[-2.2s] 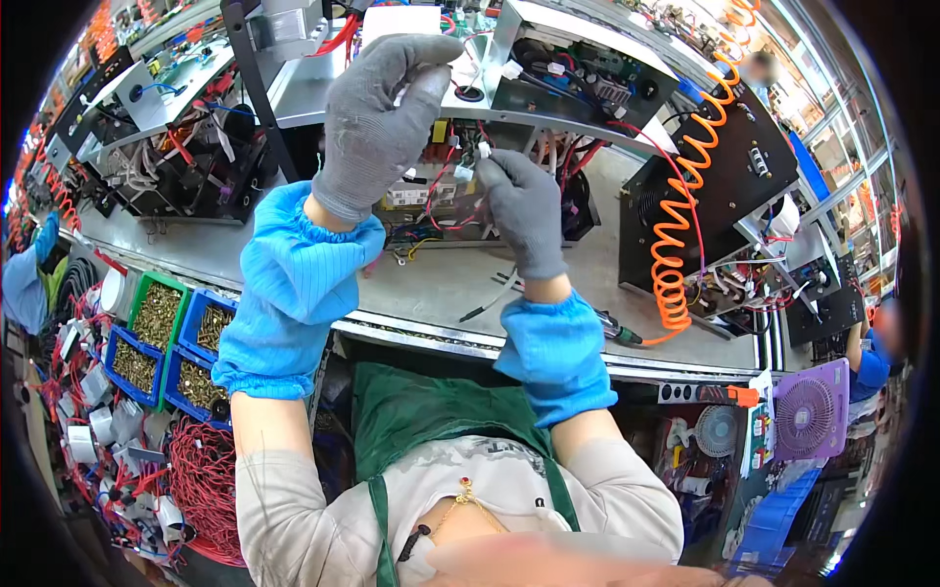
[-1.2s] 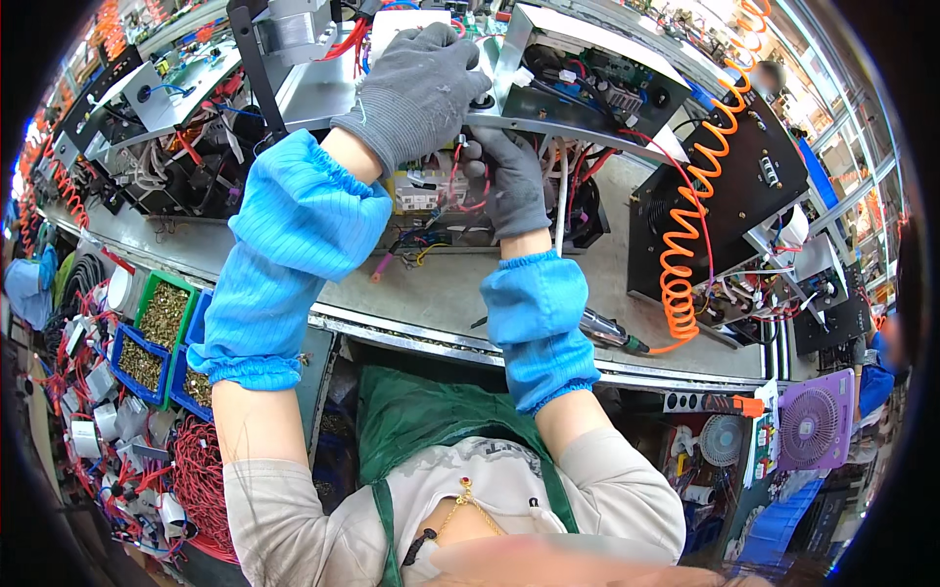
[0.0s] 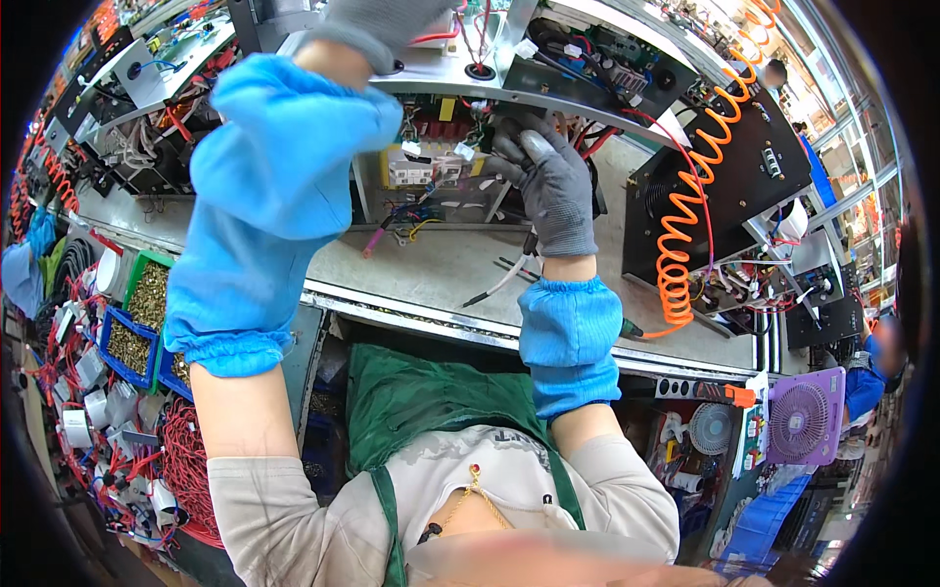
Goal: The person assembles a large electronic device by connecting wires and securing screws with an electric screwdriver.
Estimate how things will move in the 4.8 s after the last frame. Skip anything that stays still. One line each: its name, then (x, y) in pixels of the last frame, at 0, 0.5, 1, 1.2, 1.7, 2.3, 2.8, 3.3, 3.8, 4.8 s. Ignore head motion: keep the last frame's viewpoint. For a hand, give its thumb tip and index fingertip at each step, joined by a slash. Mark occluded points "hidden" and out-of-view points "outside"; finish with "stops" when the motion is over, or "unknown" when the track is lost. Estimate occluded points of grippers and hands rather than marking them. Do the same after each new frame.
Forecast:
red and black wire with white connector: (473, 41) (431, 57) hidden hidden hidden hidden hidden hidden hidden hidden
left hand: outside outside (393, 205)/(398, 192) (467, 239)/(475, 236) (464, 187)/(457, 179) (449, 184)/(457, 176) (490, 182)/(489, 177) (471, 177)/(478, 174) (469, 171)/(476, 170) (471, 169)/(482, 168)
right hand: (529, 135)/(518, 117) (472, 158)/(474, 109) (476, 252)/(474, 234) (497, 231)/(502, 216) (504, 179)/(517, 164) (523, 172)/(527, 162) (519, 182)/(527, 166) (533, 167)/(540, 154) (532, 183)/(537, 153) (530, 164)/(541, 158)

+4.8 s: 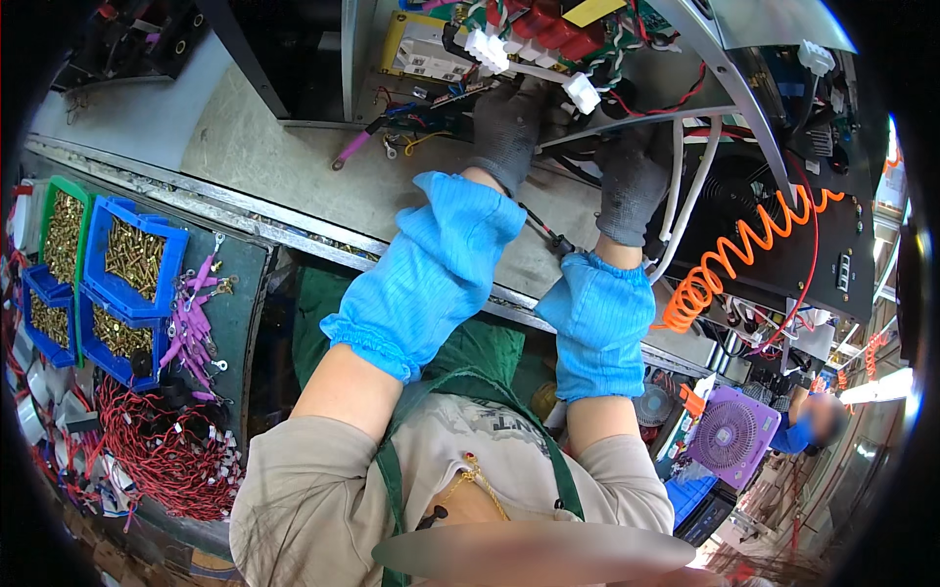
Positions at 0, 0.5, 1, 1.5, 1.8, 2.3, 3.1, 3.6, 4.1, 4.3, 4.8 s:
left hand: (535, 83)/(548, 87) (511, 145)/(508, 130) (491, 126)/(488, 110) (503, 134)/(511, 116) (501, 103)/(494, 95) (512, 101)/(523, 101) (497, 91)/(512, 94) (512, 114)/(512, 126) (523, 82)/(538, 92) (518, 74)/(537, 87) (525, 80)/(540, 88)
right hand: (624, 121)/(635, 116) (635, 118)/(629, 111) (625, 120)/(628, 117) (625, 117)/(634, 109) (638, 114)/(635, 104) (636, 113)/(633, 104) (621, 121)/(626, 112) (615, 128)/(615, 124) (612, 127)/(632, 107) (615, 129)/(633, 109) (609, 130)/(626, 108)

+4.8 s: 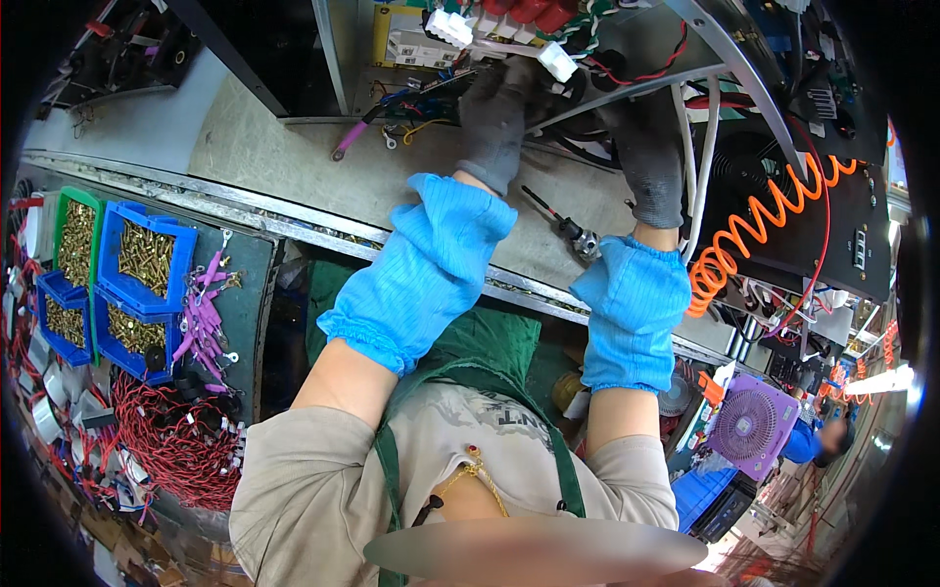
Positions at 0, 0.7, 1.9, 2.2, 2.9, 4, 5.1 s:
multicolored wire bundle with purple terminal: (401, 107) (401, 107) (401, 107) (401, 107) (401, 107) (401, 107) (457, 92)
left hand: (513, 62)/(530, 69) (539, 75)/(541, 65) (499, 276)/(517, 239) (491, 281)/(504, 242) (224, 264)/(226, 249) (413, 233)/(418, 198) (458, 104)/(461, 84)
right hand: (604, 106)/(620, 82) (584, 103)/(610, 82) (461, 314)/(425, 262) (437, 272)/(426, 228) (467, 210)/(469, 199) (438, 254)/(433, 234) (490, 131)/(502, 115)

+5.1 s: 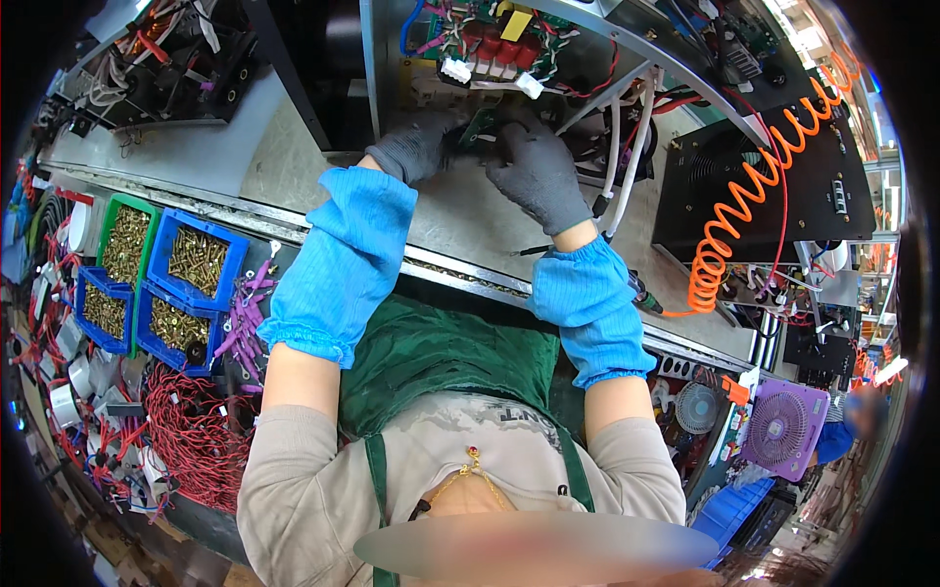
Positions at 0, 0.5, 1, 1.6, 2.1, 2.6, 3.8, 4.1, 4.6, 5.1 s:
multicolored wire bundle with purple terminal: (467, 129) (461, 130) (468, 135) (458, 132) (474, 123) (471, 121) (456, 121) (466, 117) (463, 112) (466, 107)
left hand: (469, 139)/(470, 123) (452, 134)/(456, 124) (466, 128)/(467, 129) (449, 119)/(456, 122) (486, 118)/(475, 110) (483, 134)/(468, 105) (452, 126)/(457, 116) (469, 116)/(476, 112) stops
right hand: (496, 157)/(504, 143) (481, 158)/(485, 143) (504, 166)/(511, 152) (512, 148)/(520, 130) (505, 121)/(516, 112) (492, 128)/(501, 114) (499, 119)/(494, 110) (497, 119)/(495, 120) stops

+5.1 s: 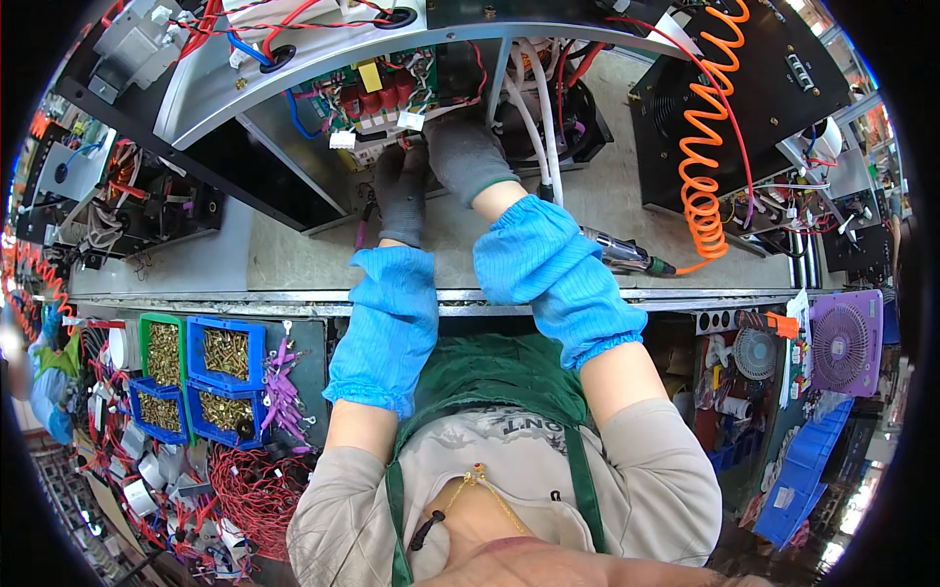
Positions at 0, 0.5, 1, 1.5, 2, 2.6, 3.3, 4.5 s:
right hand: (436, 145)/(438, 143) (439, 143)/(442, 143) (449, 156)/(441, 133) (438, 169)/(443, 173) (449, 138)/(477, 123) (444, 146)/(483, 121) (436, 169)/(435, 168) (466, 218)/(467, 197)

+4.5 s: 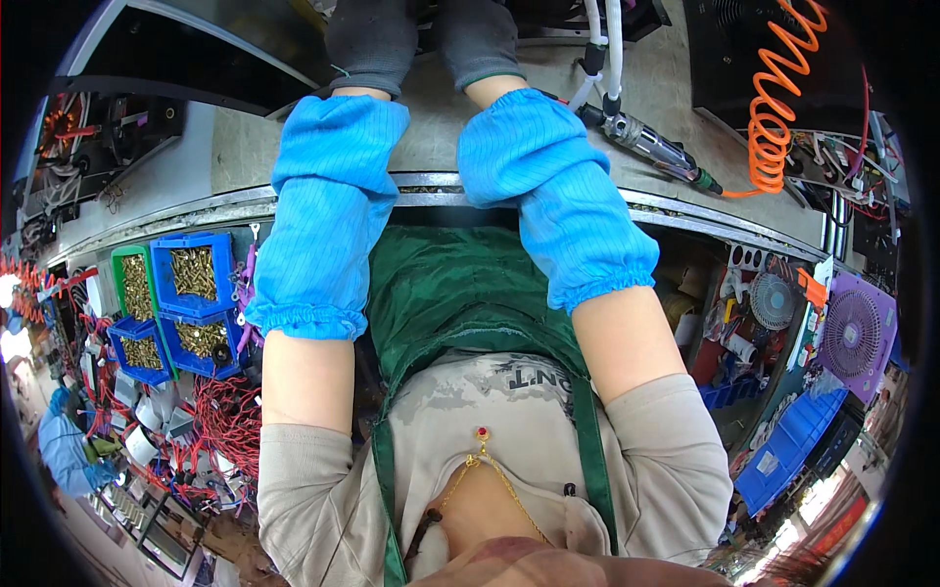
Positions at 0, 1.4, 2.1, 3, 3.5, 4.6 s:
silver powered screwdriver: (646, 144) (646, 144) (628, 211) (517, 132) (524, 129) (470, 157)
left hand: (405, 2)/outside (404, 2)/outside outside (418, 3)/outside (429, 10)/outside (419, 6)/outside
right hand: (473, 87)/(475, 64) (550, 117)/(553, 103) (631, 236)/(632, 218) (534, 129)/(515, 70) (559, 121)/(523, 70) (462, 157)/(480, 91)

